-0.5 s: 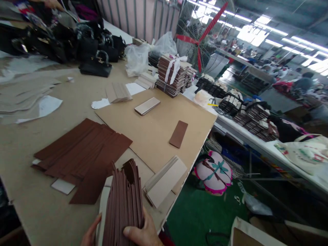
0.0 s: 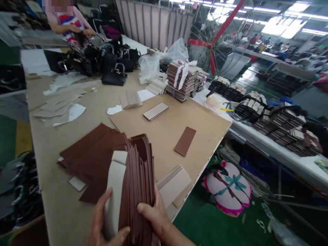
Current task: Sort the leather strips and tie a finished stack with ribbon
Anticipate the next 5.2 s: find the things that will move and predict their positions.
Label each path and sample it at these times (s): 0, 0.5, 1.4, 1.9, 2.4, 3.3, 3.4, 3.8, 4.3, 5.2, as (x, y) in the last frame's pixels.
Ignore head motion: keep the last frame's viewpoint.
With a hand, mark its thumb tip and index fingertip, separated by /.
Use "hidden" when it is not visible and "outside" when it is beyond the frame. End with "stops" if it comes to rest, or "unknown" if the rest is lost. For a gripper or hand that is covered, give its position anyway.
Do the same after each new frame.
thick stack of brown leather strips: (131, 188) (154, 158) (159, 152) (160, 153) (161, 149) (157, 149) stops
stack of brown leather strips: (92, 157) (92, 157) (92, 157) (92, 157) (92, 157) (86, 153) (84, 154) (95, 152) (98, 154) (87, 189)
left hand: (122, 219)/(106, 192) (150, 154)/(143, 144) (151, 146)/(146, 139) (152, 144)/(146, 138) unknown
right hand: (141, 207)/(143, 180) (159, 163)/(162, 157) (169, 156)/(177, 148) (168, 155)/(172, 146) (136, 143)/(138, 144) (89, 173)/(108, 162) (90, 164)/(110, 156) (92, 162)/(105, 151) (94, 159)/(108, 150) (82, 193)/(98, 175)

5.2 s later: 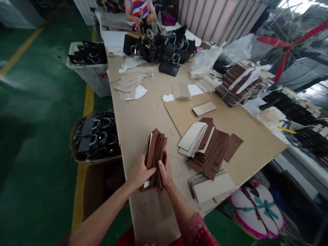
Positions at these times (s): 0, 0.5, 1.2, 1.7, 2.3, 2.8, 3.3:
stack of brown leather strips: (155, 159) (162, 183) (169, 184) (178, 184) (177, 186) (176, 187) (163, 184)
white-backed leather strip: hidden (150, 166) (155, 172) (155, 172) (162, 171) (154, 186) (155, 182)
left hand: (155, 167)/(149, 156) (158, 185)/(152, 175) (175, 188)/(166, 169) (169, 197)/(165, 179) (161, 180)/(150, 168) (150, 192)/(152, 178) (157, 187)/(158, 175)
right hand: (161, 162)/(166, 152) (167, 187)/(173, 173) (173, 181)/(175, 169) (173, 181)/(188, 166) (174, 182)/(188, 166) (174, 183)/(188, 164) (157, 186)/(171, 163)

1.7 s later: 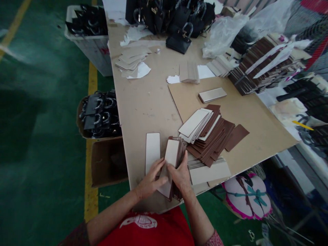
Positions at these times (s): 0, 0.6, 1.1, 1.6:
stack of brown leather strips: (173, 166) (172, 168) (170, 168) (159, 164)
white-backed leather strip: (153, 153) (159, 153) (149, 165) (150, 162)
left hand: (164, 177)/(162, 160) (158, 161)/(148, 149) (146, 170)/(149, 158) (153, 166)/(156, 156)
right hand: (169, 163)/(186, 151) (170, 164)/(186, 151) (170, 165)/(186, 149) (153, 165)/(169, 146)

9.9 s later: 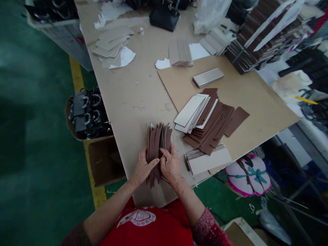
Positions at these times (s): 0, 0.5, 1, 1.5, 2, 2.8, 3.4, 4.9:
stack of brown leather strips: (158, 152) (157, 153) (157, 149) (154, 154) (137, 157) (138, 155) (137, 155) (135, 155)
left hand: (157, 159)/(149, 147) (158, 157)/(148, 149) (158, 159)/(152, 151) (158, 160)/(151, 149) (138, 162)/(134, 154) unknown
right hand: (165, 157)/(160, 149) (165, 159)/(161, 153) (163, 160)/(161, 155) (165, 162)/(160, 150) (162, 154)/(170, 135) (143, 155)/(144, 149) (140, 157)/(143, 150) (137, 157)/(139, 152)

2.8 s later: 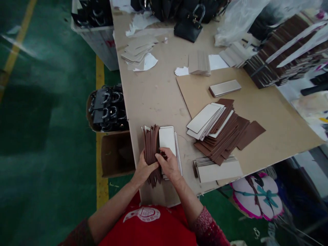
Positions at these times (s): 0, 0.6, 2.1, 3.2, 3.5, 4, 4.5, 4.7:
right hand: (158, 155)/(158, 149) (154, 156)/(157, 149) (152, 156)/(153, 151) (150, 155)/(151, 152) (151, 155)/(153, 151) (154, 155)/(153, 149) (151, 154)/(151, 151) (151, 155)/(152, 151)

